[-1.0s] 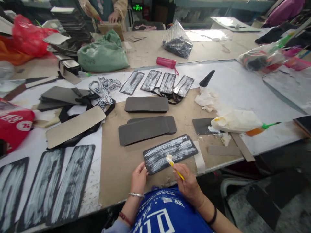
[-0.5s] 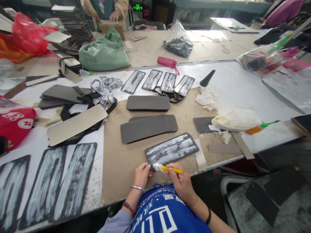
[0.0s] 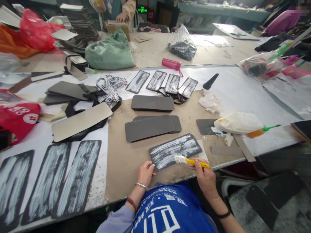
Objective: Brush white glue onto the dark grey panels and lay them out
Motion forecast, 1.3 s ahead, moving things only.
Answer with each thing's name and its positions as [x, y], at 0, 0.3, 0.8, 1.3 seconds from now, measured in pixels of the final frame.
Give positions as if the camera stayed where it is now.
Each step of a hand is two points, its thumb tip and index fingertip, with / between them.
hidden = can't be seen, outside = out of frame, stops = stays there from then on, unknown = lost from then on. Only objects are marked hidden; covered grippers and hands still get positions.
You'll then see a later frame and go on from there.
yellow glue brush: [192, 162] [165, 159] [188, 146] [208, 153]
right hand: [196, 162]/[193, 161] [173, 157]/[169, 156] [191, 145]/[188, 145] [208, 154]/[205, 153]

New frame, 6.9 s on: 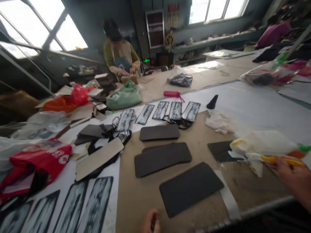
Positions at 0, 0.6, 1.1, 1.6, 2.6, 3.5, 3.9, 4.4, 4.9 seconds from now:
yellow glue brush: hidden [182, 188] [194, 180] [226, 171] [232, 178] [194, 212] [203, 208] [240, 194] [197, 211]

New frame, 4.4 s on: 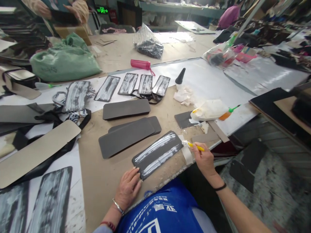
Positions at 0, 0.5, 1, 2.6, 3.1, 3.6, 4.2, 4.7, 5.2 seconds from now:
yellow glue brush: [193, 146] [163, 167] [158, 159] [177, 149] [178, 149] [178, 149] [178, 149] [179, 143] [154, 152]
left hand: [139, 180]/[141, 175] [136, 180]/[140, 174] [135, 181]/[140, 174] [139, 170]/[137, 169] [142, 165]/[141, 168] [137, 169]/[137, 165] [140, 163]/[141, 165] [138, 166]/[140, 165] [138, 169]/[139, 166]
right hand: [194, 146]/[192, 146] [165, 168]/[161, 167] [159, 158]/[158, 157] [177, 152]/[174, 148] [178, 153]/[174, 149] [178, 153]/[174, 150] [179, 153]/[175, 149] [180, 144]/[177, 143] [154, 151]/[154, 151]

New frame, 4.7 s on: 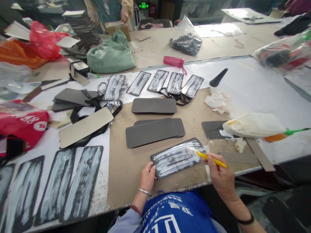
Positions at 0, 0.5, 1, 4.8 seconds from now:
yellow glue brush: [207, 157] [176, 158] [201, 158] [262, 131]
dark grey panel: [179, 157] [179, 158] [176, 159] [227, 95]
left hand: [157, 166]/[157, 164] [155, 168]/[157, 165] [156, 167]/[156, 168] [159, 177]/[159, 172]
right hand: [208, 159]/[205, 156] [177, 157]/[176, 156] [203, 157]/[200, 156] [270, 129]/[268, 130]

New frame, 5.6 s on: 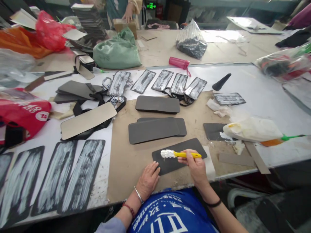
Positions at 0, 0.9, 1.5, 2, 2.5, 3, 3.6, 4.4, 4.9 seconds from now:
yellow glue brush: [181, 155] [212, 145] [185, 167] [198, 165] [220, 162] [196, 173] [190, 171] [211, 149] [216, 158]
left hand: [157, 175]/[161, 169] [157, 175]/[160, 169] [151, 172]/[158, 170] [151, 175]/[159, 170] [155, 171]/[155, 163] [158, 164]/[156, 165] stops
right hand: [187, 151]/[184, 152] [217, 141]/[214, 143] [190, 165]/[187, 165] [205, 163]/[201, 163] [222, 164]/[218, 162] [196, 175]/[192, 169] [192, 173]/[188, 169] [217, 147]/[212, 147] [220, 160]/[216, 158]

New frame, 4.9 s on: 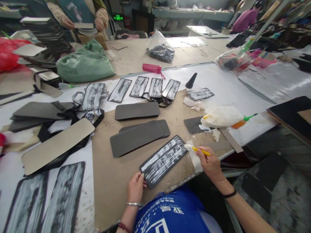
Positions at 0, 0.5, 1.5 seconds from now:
yellow glue brush: [197, 150] [166, 177] [200, 146]
right hand: [200, 151]/[198, 150] [170, 174]/[168, 175] [201, 145]/[200, 145]

